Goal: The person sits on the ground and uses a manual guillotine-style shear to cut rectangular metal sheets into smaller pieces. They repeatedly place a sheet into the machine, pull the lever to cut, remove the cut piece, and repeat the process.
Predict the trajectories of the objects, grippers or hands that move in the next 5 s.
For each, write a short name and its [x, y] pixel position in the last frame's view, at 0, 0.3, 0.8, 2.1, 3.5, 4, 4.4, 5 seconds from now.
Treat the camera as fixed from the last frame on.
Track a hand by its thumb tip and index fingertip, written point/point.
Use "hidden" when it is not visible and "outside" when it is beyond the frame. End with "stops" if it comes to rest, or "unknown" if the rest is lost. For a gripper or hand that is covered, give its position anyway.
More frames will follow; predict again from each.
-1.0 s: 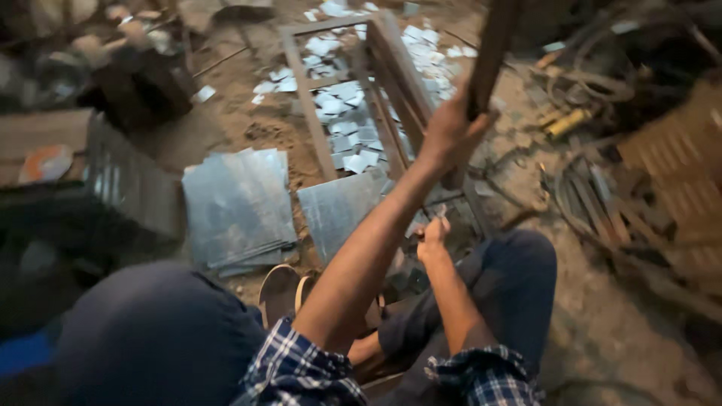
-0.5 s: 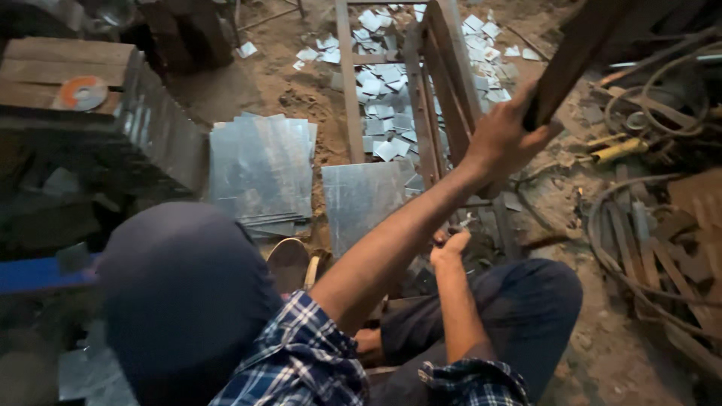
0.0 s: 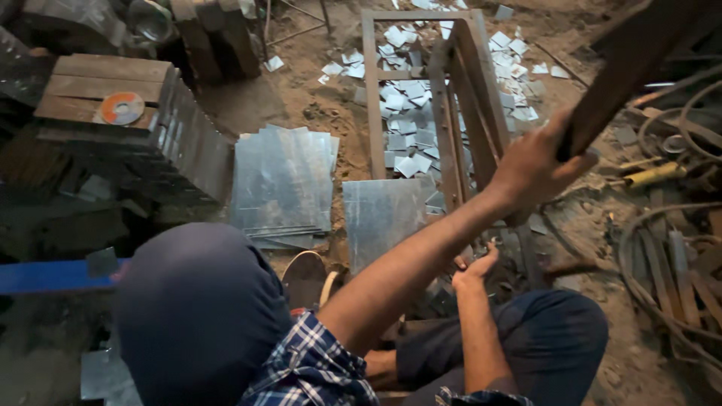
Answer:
long steel shear lever: [609, 90] [604, 99] [580, 133] hidden [563, 138] [564, 138] stops
small metal wrench: [485, 249] [479, 249] hidden hidden [488, 239] [487, 238] [487, 238] [480, 233]
left hand: [596, 158]/[579, 114] [597, 159]/[580, 105] [600, 155]/[586, 106] [590, 153]/[572, 143] [574, 159]/[571, 119] stops
right hand: [496, 231]/[474, 225] [492, 228]/[478, 223] [485, 217]/[473, 215] [476, 227]/[481, 222] [481, 228]/[483, 219] [479, 225]/[481, 222] [481, 225]/[483, 217] [469, 223]/[480, 226]

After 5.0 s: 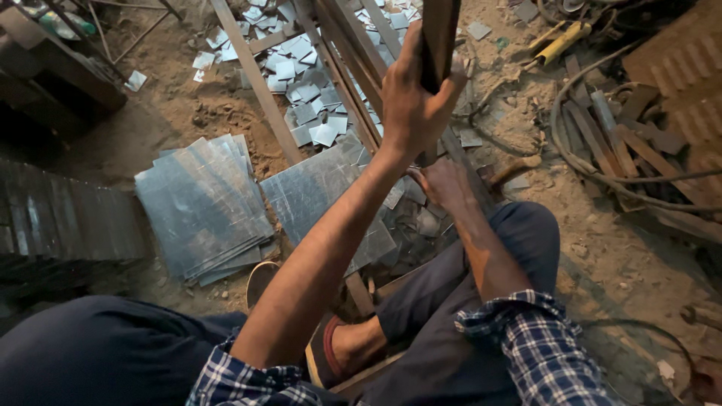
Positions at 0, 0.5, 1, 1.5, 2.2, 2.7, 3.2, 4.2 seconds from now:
long steel shear lever: [439, 43] [441, 37] [441, 39] [440, 34] [438, 42] [444, 26] [471, 31] outside
left hand: [458, 68]/[439, 24] [462, 62]/[441, 35] [465, 65]/[443, 26] [462, 63]/[445, 32] [462, 64]/[442, 32] [457, 71]/[440, 27] [482, 64]/[455, 17] [287, 213]/[273, 190]
right hand: [401, 168]/[414, 165] [417, 165]/[410, 150] [423, 182]/[421, 151] [400, 167]/[414, 170] [413, 164]/[415, 153] [419, 184]/[416, 160] [413, 177]/[419, 160] [403, 164]/[420, 163]

